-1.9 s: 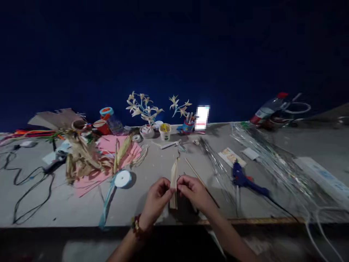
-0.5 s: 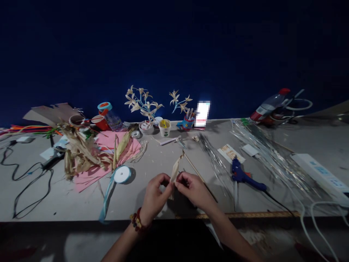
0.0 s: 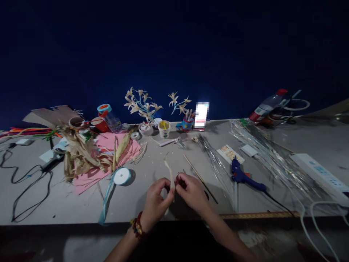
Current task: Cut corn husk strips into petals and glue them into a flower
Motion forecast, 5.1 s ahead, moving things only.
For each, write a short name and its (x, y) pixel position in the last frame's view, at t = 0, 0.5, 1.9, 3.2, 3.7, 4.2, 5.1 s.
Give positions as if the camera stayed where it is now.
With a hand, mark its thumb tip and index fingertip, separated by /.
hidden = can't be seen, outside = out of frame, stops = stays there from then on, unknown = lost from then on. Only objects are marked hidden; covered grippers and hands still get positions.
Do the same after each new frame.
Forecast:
wide corn husk piece: (171, 178) (135, 152) (140, 156) stops
narrow corn husk strip: hidden hidden (186, 171) (187, 182) (187, 187) (187, 182) (191, 186)
left hand: (174, 188)/(173, 192) (137, 160)/(134, 160) (176, 186)/(175, 189) (179, 193)/(175, 193) (180, 191)/(175, 192) (181, 191)/(175, 193) (183, 193)/(175, 193)

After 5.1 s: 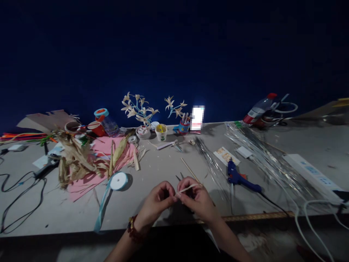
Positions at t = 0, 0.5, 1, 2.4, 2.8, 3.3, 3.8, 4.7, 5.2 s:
narrow corn husk strip: (187, 188) (185, 183) (183, 180) (179, 175) (178, 176) (191, 184) (188, 181) (179, 171) (184, 180)
thin wooden stick: (197, 180) (197, 180) (197, 180) (197, 180) (197, 180) (197, 180) (197, 180) (195, 174) (169, 186)
left hand: (179, 196)/(172, 196) (176, 192)/(171, 193) (173, 191)/(169, 192) (171, 187)/(168, 189) (171, 187)/(168, 189) (180, 191)/(175, 193) (177, 188)/(174, 191) (168, 183)/(166, 187) (170, 187)/(166, 191)
right hand: (177, 193)/(181, 194) (181, 185)/(182, 189) (187, 183)/(187, 185) (194, 187)/(193, 185) (190, 189)/(183, 187) (183, 193)/(180, 190) (181, 185)/(180, 189) (203, 180)/(201, 182) (171, 189)/(171, 196)

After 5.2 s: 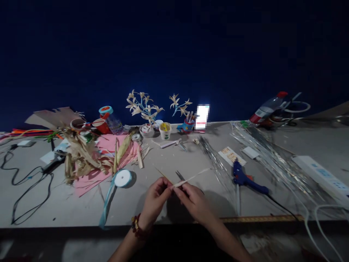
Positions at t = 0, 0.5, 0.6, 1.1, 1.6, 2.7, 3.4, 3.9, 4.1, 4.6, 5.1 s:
narrow corn husk strip: (188, 180) (180, 178) (179, 178) (185, 186) (177, 196) (176, 200) (178, 199) (183, 188) (179, 182) (177, 181) (176, 194)
thin wooden stick: (173, 186) (176, 190) (178, 193) (178, 196) (186, 199) (190, 200) (192, 199) (181, 198) (180, 198) (178, 199) (183, 202)
left hand: (174, 186)/(170, 190) (173, 189)/(171, 194) (173, 191)/(171, 196) (171, 193)/(169, 197) (171, 196)/(170, 200) (170, 200)/(169, 204) (168, 201)/(166, 204) (174, 197)/(171, 199) (174, 197)/(173, 199) (173, 197)/(171, 201) (174, 199)/(173, 203)
right hand: (175, 189)/(175, 195) (175, 187)/(176, 199) (174, 189)/(176, 202) (178, 192)/(175, 203) (182, 190)/(184, 210) (184, 194)/(191, 215) (188, 190)/(195, 213) (178, 197)/(180, 210) (177, 196)/(180, 211) (176, 197)/(180, 213) (181, 195)/(187, 216)

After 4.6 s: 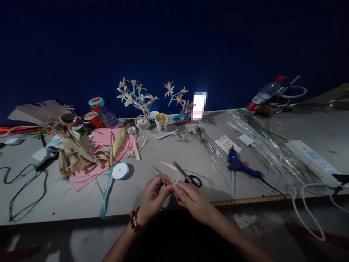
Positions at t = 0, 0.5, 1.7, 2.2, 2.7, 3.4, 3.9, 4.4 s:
narrow corn husk strip: (174, 170) (174, 182) (174, 183) (176, 189) (180, 187) (166, 170) (169, 176) (157, 174)
thin wooden stick: (176, 187) (180, 189) (181, 191) (190, 188) (202, 185) (200, 178) (205, 158) (205, 158)
left hand: (170, 185)/(169, 189) (172, 188)/(171, 191) (171, 189)/(170, 193) (162, 193)/(160, 194) (158, 193)/(156, 194) (162, 180)/(161, 182) (169, 182)/(169, 182) (163, 177)/(161, 179)
right hand: (173, 185)/(178, 200) (178, 183)/(184, 202) (178, 183)/(186, 203) (190, 180)/(199, 201) (202, 179)/(211, 201) (186, 173)/(183, 171) (175, 189)/(175, 190) (192, 183)/(192, 181)

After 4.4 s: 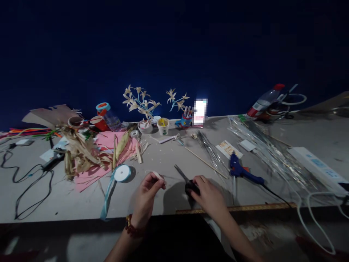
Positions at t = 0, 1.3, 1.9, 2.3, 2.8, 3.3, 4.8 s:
narrow corn husk strip: (158, 176) (158, 173) (158, 173) (161, 174) (167, 185) (171, 187) (168, 176)
black-handled scissors: (188, 183) (182, 198) (182, 197) (190, 176) (183, 175) (185, 173) (178, 192)
left hand: (163, 179)/(161, 182) (164, 176)/(162, 176) (164, 176)/(163, 176) (166, 177)/(165, 177) (163, 187)/(163, 187) (173, 186)/(171, 190) (168, 178)/(167, 182)
right hand: (193, 187)/(193, 185) (181, 207)/(183, 201) (181, 207)/(188, 203) (180, 189)/(185, 180) (175, 190)/(182, 179) (175, 189)/(181, 177) (173, 201)/(180, 199)

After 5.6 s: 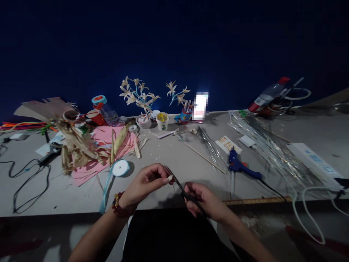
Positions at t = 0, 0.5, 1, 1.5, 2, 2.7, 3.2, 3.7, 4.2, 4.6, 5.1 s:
narrow corn husk strip: (170, 178) (169, 173) (176, 177) (171, 174) (166, 168) (168, 165) stops
black-handled scissors: (184, 193) (193, 179) (194, 168) (192, 170) (189, 171) (182, 187) (183, 188) stops
left hand: (169, 180)/(165, 181) (168, 175)/(164, 176) (175, 177)/(172, 179) (170, 172)/(171, 171) (174, 176)/(172, 179) (173, 173)/(171, 176) stops
right hand: (184, 204)/(188, 198) (189, 186)/(196, 186) (185, 177)/(189, 173) (179, 183)/(186, 175) (175, 180)/(183, 175) (179, 201)/(187, 197) (179, 200)/(189, 197) (179, 201)/(190, 198) (182, 200)/(188, 199) stops

